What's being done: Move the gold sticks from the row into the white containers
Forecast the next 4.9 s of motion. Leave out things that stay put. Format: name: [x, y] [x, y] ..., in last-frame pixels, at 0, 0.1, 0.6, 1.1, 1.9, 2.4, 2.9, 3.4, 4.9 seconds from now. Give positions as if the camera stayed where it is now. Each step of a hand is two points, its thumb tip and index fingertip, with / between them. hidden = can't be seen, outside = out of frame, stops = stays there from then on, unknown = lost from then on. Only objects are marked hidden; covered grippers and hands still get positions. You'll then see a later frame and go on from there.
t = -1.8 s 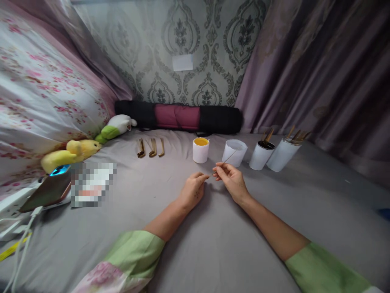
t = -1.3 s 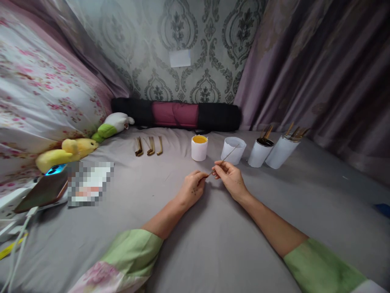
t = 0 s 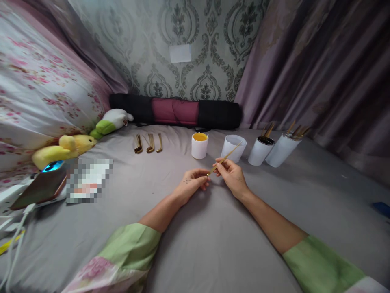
gold stick with bent tip: [223, 160] [223, 160] [223, 160] [224, 161] [225, 165] [226, 165] [226, 165] [232, 166] [292, 125]
right hand: [217, 163]/[216, 161] [218, 163]/[216, 161] [219, 163]/[217, 161] [221, 162]/[218, 160] [236, 151]/[234, 148] [246, 145]/[242, 144] [247, 145]/[246, 148] [260, 144]/[257, 148] [328, 99]/[322, 102]

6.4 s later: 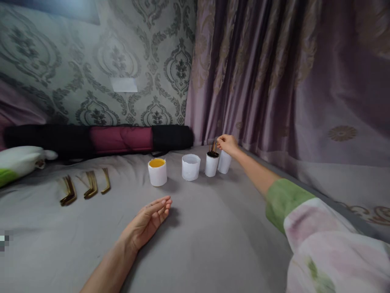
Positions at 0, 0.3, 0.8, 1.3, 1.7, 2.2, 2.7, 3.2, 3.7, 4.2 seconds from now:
right hand: [218, 140]/[216, 141] [217, 141]/[215, 142] [218, 142]/[216, 143] [217, 144]/[214, 144] [217, 144]/[214, 145] [217, 142]/[216, 142] [221, 137]/[219, 139] [217, 140]/[215, 145] [199, 156]/[197, 163] [178, 180]/[177, 186]

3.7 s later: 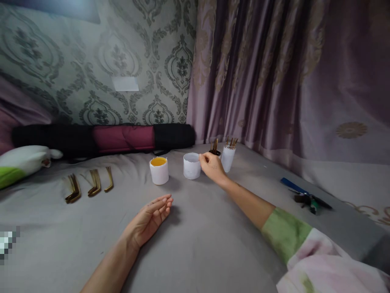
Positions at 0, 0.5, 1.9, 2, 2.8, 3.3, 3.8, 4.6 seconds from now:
left hand: [167, 202]/[169, 196] [168, 201]/[170, 196] [153, 190]/[153, 189] [148, 188]/[149, 188] [118, 183]/[119, 183] [109, 186]/[112, 184] stops
right hand: [201, 155]/[199, 161] [180, 178]/[179, 184] [178, 184]/[177, 191] stops

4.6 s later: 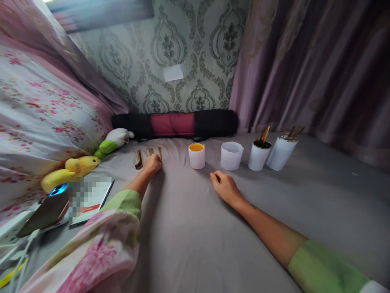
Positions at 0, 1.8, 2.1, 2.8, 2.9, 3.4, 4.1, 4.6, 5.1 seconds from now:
gold stick with bent tip: hidden [160, 153] [162, 154] [169, 158] [170, 158] [175, 161] [183, 164] [185, 163] [185, 155]
left hand: [159, 163]/[162, 162] [161, 161]/[161, 161] [165, 159]/[165, 158] [173, 163]/[172, 160] [174, 164]/[174, 161] [182, 167]/[182, 164] [193, 171]/[194, 169] [196, 172]/[198, 171] [197, 173]/[199, 171]

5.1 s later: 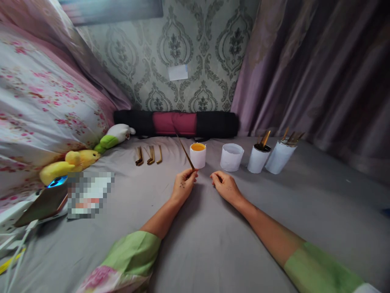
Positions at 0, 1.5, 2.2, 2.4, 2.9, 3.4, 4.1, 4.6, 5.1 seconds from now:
gold stick with bent tip: [186, 154] [209, 168] [221, 165] [222, 166] [222, 167] [223, 168] [224, 167] stops
left hand: [198, 173]/[199, 170] [199, 180]/[206, 175] [200, 181]/[207, 177] [200, 182]/[207, 178] [200, 181]/[206, 179] [202, 181]/[207, 181] [204, 176]/[207, 179] [207, 183]/[211, 182] [209, 184]/[212, 183]

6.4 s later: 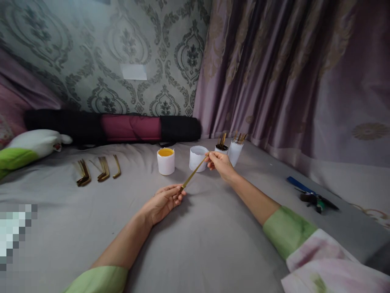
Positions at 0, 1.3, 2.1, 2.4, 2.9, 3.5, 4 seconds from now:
gold stick with bent tip: [195, 171] [195, 172] [217, 159] [228, 149] [236, 143] [240, 138] [236, 138]
right hand: [209, 153]/[205, 155] [211, 152]/[209, 156] [236, 143]/[233, 146] [249, 134]/[246, 137] [258, 129]/[255, 131] [262, 124]/[257, 126] [250, 122]/[246, 126]

